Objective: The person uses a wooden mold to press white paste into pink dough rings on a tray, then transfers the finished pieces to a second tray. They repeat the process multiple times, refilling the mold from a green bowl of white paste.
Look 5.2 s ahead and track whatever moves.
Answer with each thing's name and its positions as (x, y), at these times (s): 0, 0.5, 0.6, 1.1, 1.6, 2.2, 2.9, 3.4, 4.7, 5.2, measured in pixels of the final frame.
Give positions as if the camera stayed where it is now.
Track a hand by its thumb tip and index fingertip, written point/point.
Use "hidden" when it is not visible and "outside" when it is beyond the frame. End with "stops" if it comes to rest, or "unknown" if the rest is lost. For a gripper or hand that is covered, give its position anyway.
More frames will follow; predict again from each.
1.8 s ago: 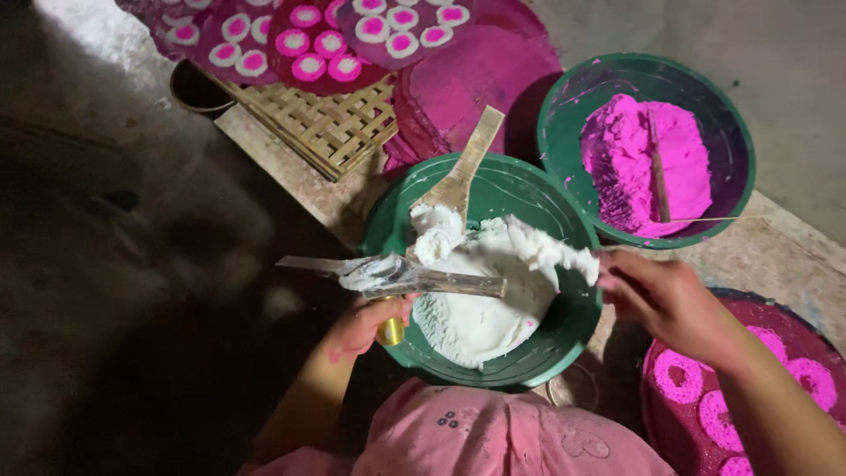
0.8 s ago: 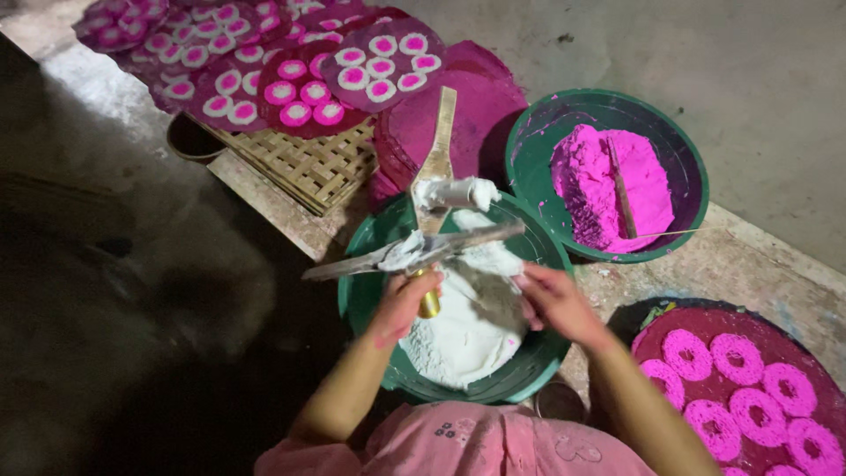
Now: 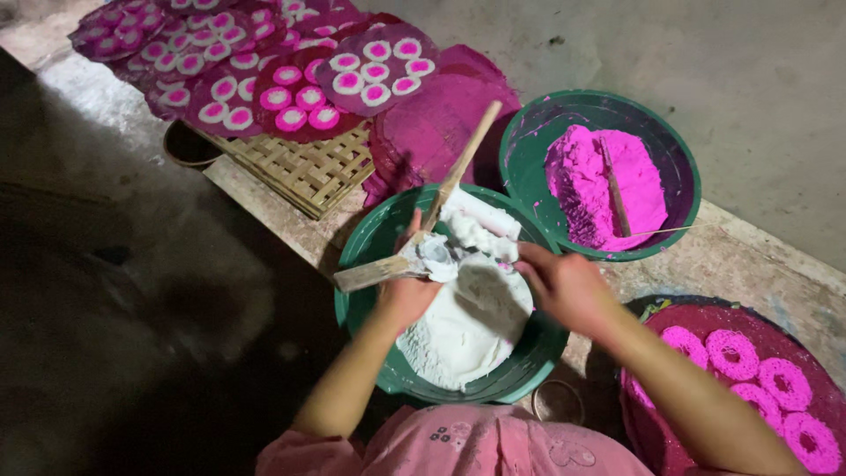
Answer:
wooden mold with brass nozzle: (426, 259) (443, 291) (438, 282) (422, 241) (421, 249) (400, 263) (411, 271) (419, 265) (429, 290) (496, 320)
wooden mold plunger: (443, 201) (480, 263) (468, 244) (424, 184) (435, 195) (416, 209) (428, 204) (429, 204) (467, 245) (595, 264)
flat wooden spatula: (492, 246) (479, 284) (477, 291) (462, 279) (466, 277) (453, 256) (437, 252) (454, 253) (452, 291) (436, 326)
left hand: (450, 267)/(415, 207) (467, 303)/(465, 250) (451, 299)/(443, 248) (430, 242)/(392, 197) (424, 252)/(393, 197) (423, 270)/(399, 232) (436, 273)/(425, 246) (433, 263)/(394, 216) (437, 288)/(423, 245) (513, 345)/(534, 329)
right hand: (520, 268)/(516, 249) (489, 313)/(479, 292) (511, 309)/(491, 285) (492, 304)/(485, 283) (497, 294)/(484, 276) (513, 292)/(481, 254) (470, 300)/(472, 291) (514, 302)/(491, 269) (503, 321)/(492, 306) (626, 271)/(572, 215)

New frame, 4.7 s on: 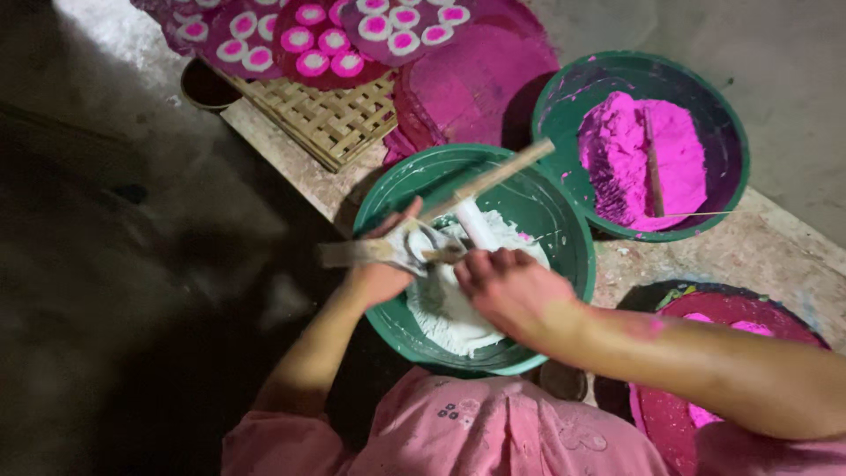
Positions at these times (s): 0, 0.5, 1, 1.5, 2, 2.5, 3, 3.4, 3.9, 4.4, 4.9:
wooden mold with brass nozzle: (416, 249) (483, 287) (620, 392) (825, 412) (822, 395) (762, 371) (841, 401) (806, 407) outside outside outside
wooden mold plunger: (460, 200) (591, 224) outside outside outside (787, 371) outside (845, 431) outside outside outside
flat wooden spatula: (447, 255) (428, 298) stops
left hand: (425, 248)/(415, 198) (498, 317)/(524, 302) (646, 419)/(650, 377) outside (752, 269)/(794, 282) (718, 260)/(739, 268) (801, 301)/(827, 299) (784, 305)/(798, 320) (831, 343)/outside (845, 390)/outside outside
right hand: (490, 288)/(481, 271) (638, 244)/(585, 176) outside/(843, 475) outside outside/(797, 455) (814, 413)/(776, 442) outside/(810, 469) outside outside outside outside

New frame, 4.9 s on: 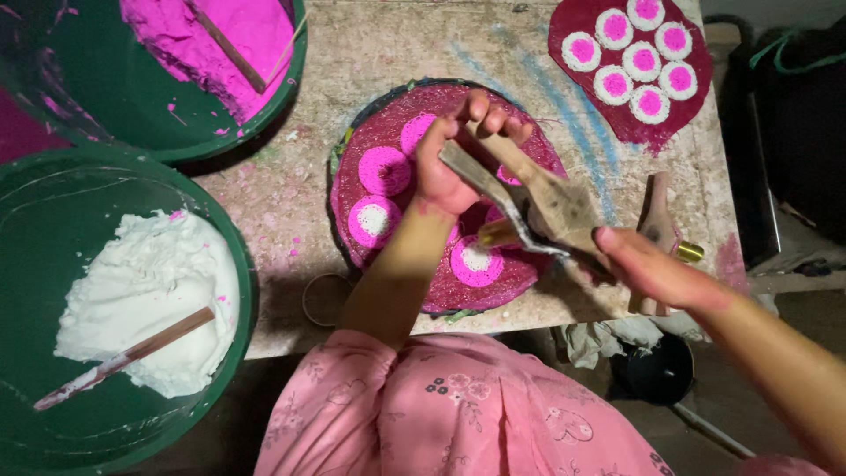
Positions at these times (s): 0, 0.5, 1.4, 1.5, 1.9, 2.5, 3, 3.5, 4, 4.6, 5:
wooden mold with brass nozzle: (529, 222) (547, 210) (491, 153) (496, 148) (425, 122) (385, 117) (441, 78) (439, 72) (504, 73) (529, 102) (555, 141)
wooden mold plunger: (564, 208) (575, 197) (513, 136) (518, 132) (444, 102) (404, 102) (463, 65) (463, 62) (525, 62) (553, 88) (577, 130)
left hand: (453, 127)/(470, 128) (477, 109)/(489, 121) (403, 46)/(424, 67) (406, 45)/(425, 66) (308, 5)/(336, 24) (258, 2)/(293, 26) outside outside outside outside (513, 18)/(516, 52)
right hand: (598, 235)/(580, 272) (596, 220)/(602, 251) (541, 154)/(548, 179) (542, 152)/(554, 181) (485, 126)/(492, 152) (436, 120)/(451, 142) (491, 91)/(502, 109) (487, 88)/(494, 123) (544, 91)/(555, 120) (573, 112)/(576, 154) (594, 157)/(600, 178)

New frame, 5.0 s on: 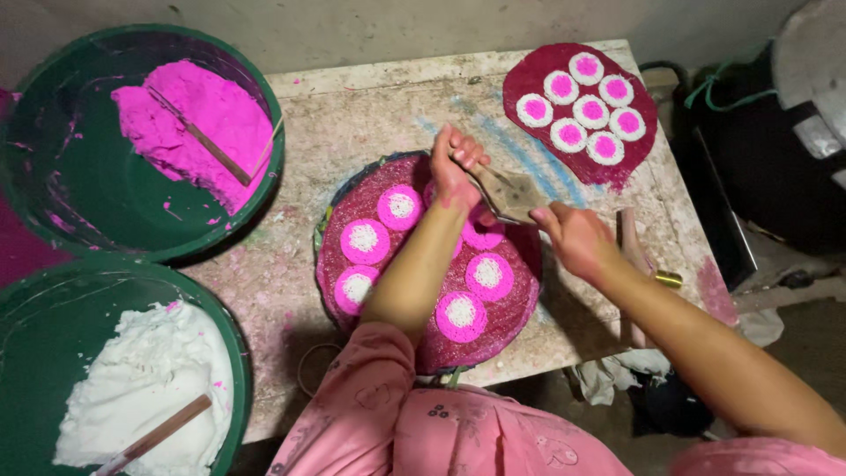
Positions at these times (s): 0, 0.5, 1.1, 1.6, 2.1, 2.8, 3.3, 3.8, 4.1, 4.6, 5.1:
wooden mold with brass nozzle: (496, 206) (508, 217) (557, 208) (607, 253) (582, 277) (610, 275) stops
wooden mold plunger: (513, 194) (520, 199) (570, 196) (602, 239) (565, 270) hidden hidden (564, 278) stops
red mesh mat with pink dough rings: (431, 262) (431, 262) (431, 262) (431, 262) (431, 262) (443, 257) (448, 249) (596, 143) (578, 153) (559, 149) (559, 149)
left hand: (444, 112)/(451, 137) (464, 110)/(483, 136) (501, 208)/(477, 175) (490, 253)/(510, 216) (341, 278)/(330, 258) (357, 267)/(343, 261) (387, 223)/(383, 223) (572, 111)/(562, 112) (557, 121)/(542, 116) (356, 309)/(314, 296) (377, 368)/(362, 344)
right hand: (536, 213)/(549, 228) (544, 214)/(552, 233) (595, 221)/(580, 255) (615, 273)/(624, 278) (590, 312)/(616, 309) (543, 245)/(552, 237) (577, 218)/(580, 218) (734, 79)/(736, 78) (709, 113)/(712, 108) (697, 275)/(717, 262) (618, 324)/(654, 303)

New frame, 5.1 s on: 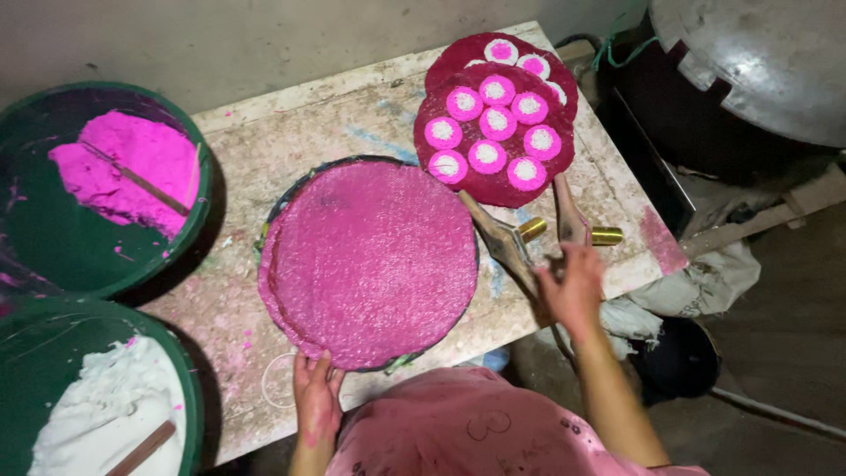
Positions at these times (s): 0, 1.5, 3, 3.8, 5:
wooden mold with brass nozzle: (510, 239) (366, 294) outside outside outside
wooden mold plunger: (498, 245) (428, 281) (7, 414) outside outside
flat wooden spatula: (130, 459) (130, 459) (130, 459) outside outside
thin metal ring: (284, 381) (314, 322) (104, 474) stops
left hand: (326, 351)/(312, 334) (317, 348)/(305, 312) outside outside outside
right hand: (539, 270)/(565, 244) (430, 332)/(431, 323) outside (118, 470)/(111, 447) outside

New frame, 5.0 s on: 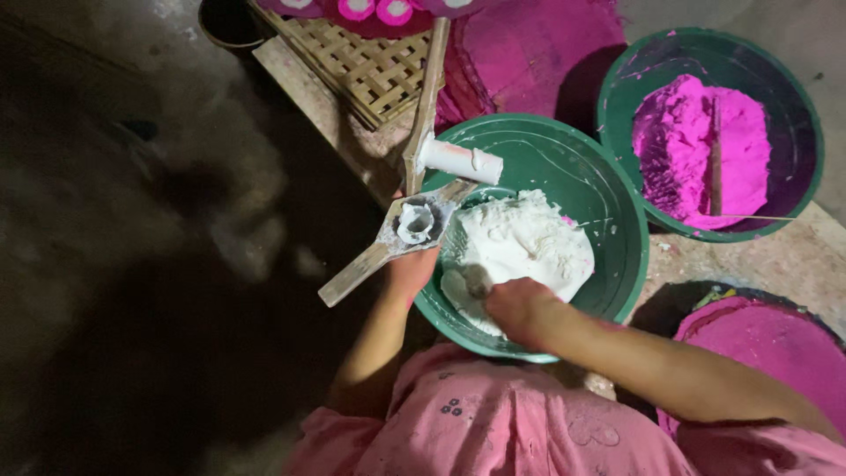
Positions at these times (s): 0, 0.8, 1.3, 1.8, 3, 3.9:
wooden mold with brass nozzle: (415, 223) (496, 246) (496, 240) (481, 229) (458, 219) (457, 203)
wooden mold plunger: (419, 152) (547, 207) (544, 188) (546, 180) (503, 165) (488, 114)
flat wooden spatula: (478, 294) (505, 267) (530, 241) (552, 229) (535, 236) (489, 175)
left hand: (443, 220)/(419, 190) (525, 263)/(520, 205) (499, 254)/(502, 192) (498, 244)/(494, 191) (481, 224)/(470, 167) (476, 193)/(453, 144)
right hand: (504, 316)/(494, 306) (562, 281)/(554, 266) (577, 280)/(580, 279) (642, 265)/(617, 247) (608, 267)/(582, 239) (556, 250)/(529, 188)

